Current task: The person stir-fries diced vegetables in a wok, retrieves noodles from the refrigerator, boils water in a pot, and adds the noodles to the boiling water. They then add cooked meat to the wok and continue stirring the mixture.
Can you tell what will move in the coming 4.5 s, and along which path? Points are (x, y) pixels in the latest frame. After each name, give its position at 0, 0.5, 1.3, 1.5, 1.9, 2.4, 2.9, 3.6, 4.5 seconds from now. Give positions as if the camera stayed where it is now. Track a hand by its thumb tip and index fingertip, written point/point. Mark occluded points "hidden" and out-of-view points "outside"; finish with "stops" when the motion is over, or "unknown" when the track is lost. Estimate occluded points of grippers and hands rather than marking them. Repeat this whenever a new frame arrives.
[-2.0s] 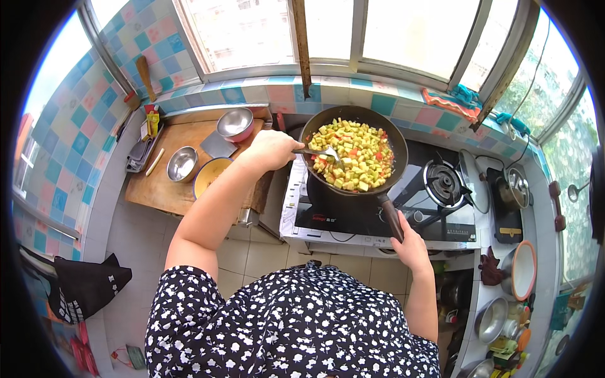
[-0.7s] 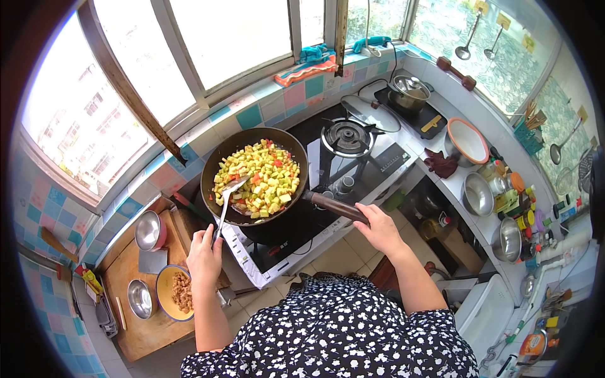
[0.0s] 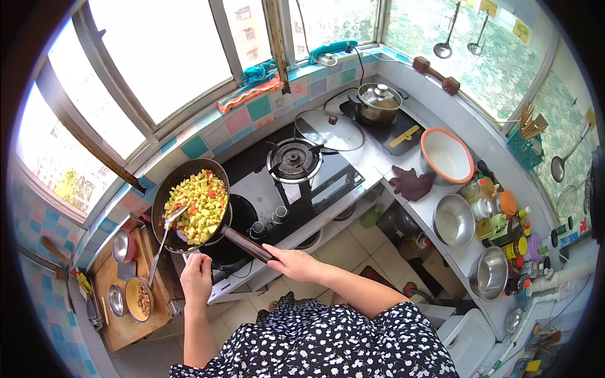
dark brown cloth: (410, 183) (410, 183) (410, 183) (410, 183) (410, 183) (414, 188) (440, 192) outside hidden
left hand: (207, 259)/(205, 261) (204, 269)/(198, 280) (271, 311)/(271, 308) (314, 304)/(319, 302) (402, 243)/(408, 230) (413, 200)/(419, 183) (445, 186)/(451, 193) outside unknown
right hand: (268, 264)/(264, 243) (276, 257)/(275, 241) (341, 323)/(335, 325) (381, 317)/(375, 318) (431, 293)/(430, 287) (440, 229)/(438, 226) (459, 208)/(451, 209) outside outside

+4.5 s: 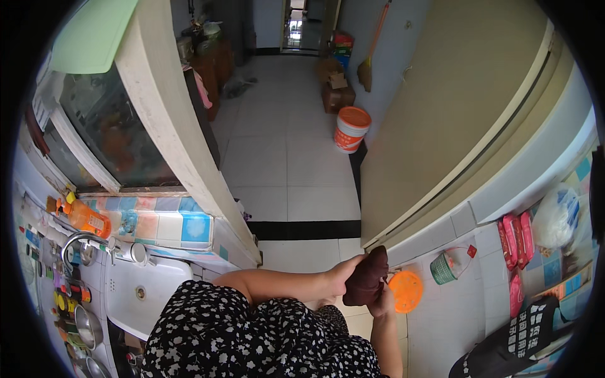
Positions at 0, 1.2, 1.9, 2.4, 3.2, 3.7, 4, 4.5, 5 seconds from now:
dark brown cloth: (367, 277) (337, 95) (295, 46) (298, 38) (277, 22) (275, 21) (273, 15) (265, 14) (269, 17)
left hand: (368, 254)/(380, 264) (328, 86)/(334, 90) (291, 50)/(295, 49) (292, 34)/(295, 36) (270, 24)/(274, 26) (270, 24)/(271, 26) (262, 25)/(262, 27) (245, 33)/(241, 39) (243, 35)/(240, 39)
right hand: (383, 275)/(373, 267) (344, 91)/(339, 95) (295, 46)/(295, 44) (303, 37)/(301, 40) (278, 20)/(279, 21) (276, 18)/(277, 19) (271, 16)/(272, 17) (264, 15)/(265, 15) (270, 18)/(270, 19)

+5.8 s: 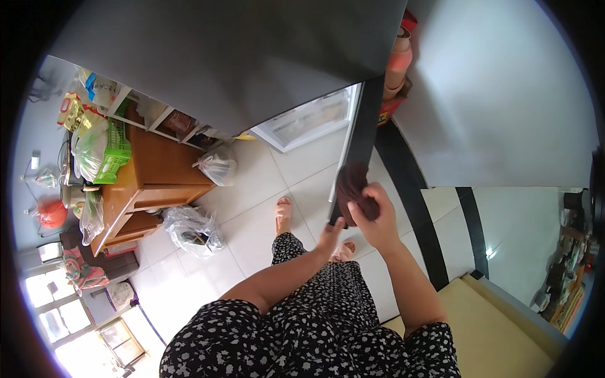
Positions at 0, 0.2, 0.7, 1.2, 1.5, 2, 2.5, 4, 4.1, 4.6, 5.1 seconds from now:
dark brown cloth: (354, 194) (337, 181) (393, 184) (419, 174) (430, 177) (433, 175) (434, 175) (333, 168) (335, 172) (318, 177) (312, 174)
grey lower refrigerator door: (354, 151) (371, 156) (391, 147) (404, 137) (402, 130) (402, 133) (403, 137) (387, 155) stops
clear plastic freezer drawer: hidden hidden hidden hidden (317, 99) (296, 89) (308, 117) (318, 124) stops
clear plastic bag of noodles: hidden hidden hidden hidden hidden hidden (300, 106) (304, 123) (305, 120) (334, 147) (334, 142)
red-printed plastic bag of noodles: hidden hidden hidden hidden hidden hidden (283, 160) (283, 160) (283, 160) (283, 160) (290, 135)
left hand: (339, 217)/(339, 220) (371, 229)/(363, 235) (335, 223)/(334, 224) (306, 135)/(307, 129) (298, 112)/(302, 105) (290, 98)/(289, 84) (304, 133)/(306, 123) (285, 117)/(285, 112) (284, 111)/(282, 106) (322, 157)/(322, 143) (289, 125)/(290, 114)
right hand: (353, 203)/(363, 194) (359, 184)/(364, 176) (401, 191)/(407, 182) (443, 169)/(451, 154) (456, 168)/(457, 154) (460, 165)/(462, 154) (461, 166)/(463, 155) (330, 141)/(337, 130) (332, 142)/(343, 130) (321, 139)/(322, 119) (316, 145)/(318, 122)

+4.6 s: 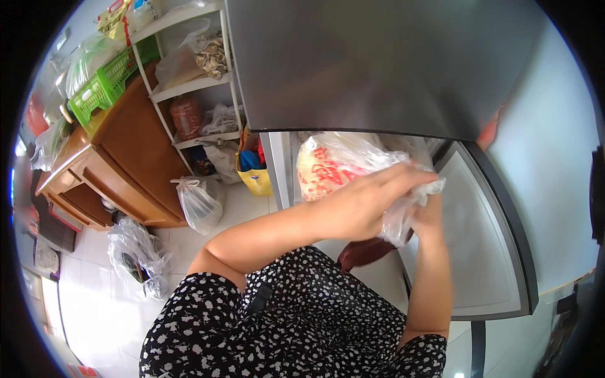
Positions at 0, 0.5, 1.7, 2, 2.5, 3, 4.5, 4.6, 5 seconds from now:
dark brown cloth: (365, 253) (357, 245) (354, 223) (370, 225) (370, 254) (370, 272) hidden hidden hidden
grey lower refrigerator door: (479, 232) (479, 232) (479, 232) (479, 232) (479, 232) (479, 232) (461, 220) (456, 219) (339, 194)
clear plastic bag of noodles: (405, 210) (399, 206) (387, 171) (385, 171) (378, 190) (430, 239) (539, 323) (541, 316) (540, 259)
red-printed plastic bag of noodles: (331, 165) (342, 170) (328, 157) (332, 160) (384, 265) (436, 298) outside (520, 375) (542, 336)
left hand: (402, 211)/(426, 177) (340, 159)/(351, 141) (319, 167)/(296, 149) (301, 142)/(288, 130) (302, 204)/(312, 185) (350, 235)/(369, 220) (477, 298)/(466, 278) (467, 297)/(458, 278) (308, 221)/(326, 214)
right hand: (396, 187)/(405, 157) (381, 197)/(397, 161) (378, 137)/(369, 122) (389, 143)/(383, 122) (451, 215)/(434, 216) (469, 263)/(460, 253) unknown

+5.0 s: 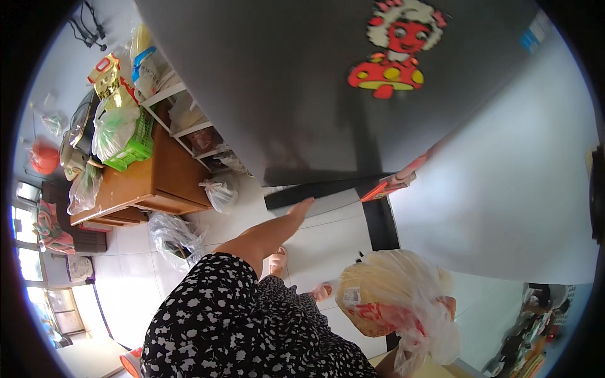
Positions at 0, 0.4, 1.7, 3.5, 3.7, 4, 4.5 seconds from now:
dark brown cloth: hidden (308, 245) outside (47, 301) (45, 301) hidden hidden
clear plastic bag of noodles: (406, 267) (385, 243) (126, 375) (70, 339) (69, 337) (66, 337) (59, 329)
red-printed plastic bag of noodles: (380, 302) (354, 278) outside (75, 342) (73, 340) (69, 340) (62, 334)
left hand: (299, 211)/(311, 205) (293, 222)/(295, 213) outside (72, 349)/(72, 346) (71, 348)/(72, 345) (67, 345)/(68, 343) unknown
right hand: (425, 321)/(426, 315) (413, 282)/(413, 276) (107, 357)/(95, 349) (47, 283)/(46, 282) (46, 287)/(46, 286) (45, 290)/(44, 289) (44, 295)/(44, 295)

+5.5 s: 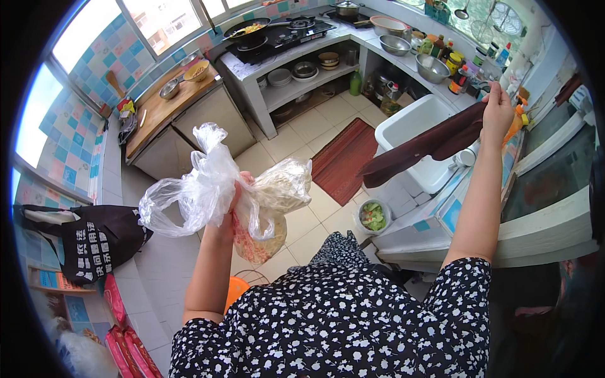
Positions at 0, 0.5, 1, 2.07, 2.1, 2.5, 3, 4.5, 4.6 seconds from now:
dark brown cloth: (427, 145) (402, 171) stops
clear plastic bag of noodles: (282, 186) (338, 67) (328, 30) (359, 11) (360, 11) (362, 17) (361, 33) (370, 32) (370, 32)
red-printed plastic bag of noodles: (253, 230) (307, 108) (306, 58) (348, 29) (348, 28) (349, 24) (343, 28) (346, 19) (346, 19)
left hand: (236, 183)/(246, 178) (298, 63)/(311, 75) (316, 36)/(320, 42) (356, 23)/(358, 22) (356, 22)/(359, 21) (356, 19)/(358, 18) (342, 24)/(348, 22) (380, 40)/(380, 46) (381, 41)/(383, 46)
right hand: (494, 82)/(485, 83) (416, 168)/(417, 167) (377, 93)/(383, 84) (354, 24)/(355, 23) (355, 24)/(356, 23) (360, 28)/(362, 26) (368, 44)/(372, 41) (395, 63)/(393, 67) (397, 55)/(395, 62)

